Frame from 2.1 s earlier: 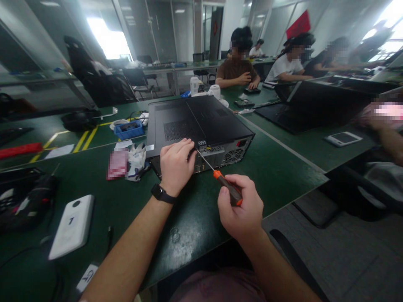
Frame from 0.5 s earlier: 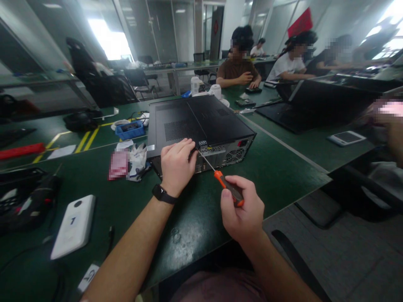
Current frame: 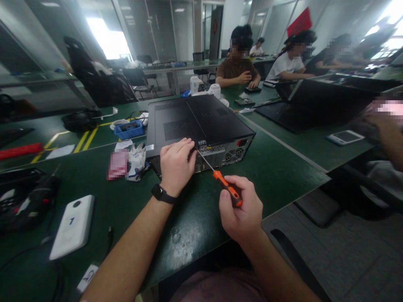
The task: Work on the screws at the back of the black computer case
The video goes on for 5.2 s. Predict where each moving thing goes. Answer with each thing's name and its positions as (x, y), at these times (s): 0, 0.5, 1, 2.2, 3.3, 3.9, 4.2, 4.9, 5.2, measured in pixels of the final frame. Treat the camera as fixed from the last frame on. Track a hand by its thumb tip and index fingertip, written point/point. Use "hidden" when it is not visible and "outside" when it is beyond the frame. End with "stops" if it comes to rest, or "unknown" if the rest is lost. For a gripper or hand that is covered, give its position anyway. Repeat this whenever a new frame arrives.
right hand: (225, 190)/(226, 179) (225, 188)/(225, 179) (225, 188)/(226, 179) (226, 187)/(227, 178) (226, 189)/(228, 178) (226, 185)/(227, 178) (229, 184)/(229, 176) (228, 187)/(228, 175) (231, 182)/(229, 173)

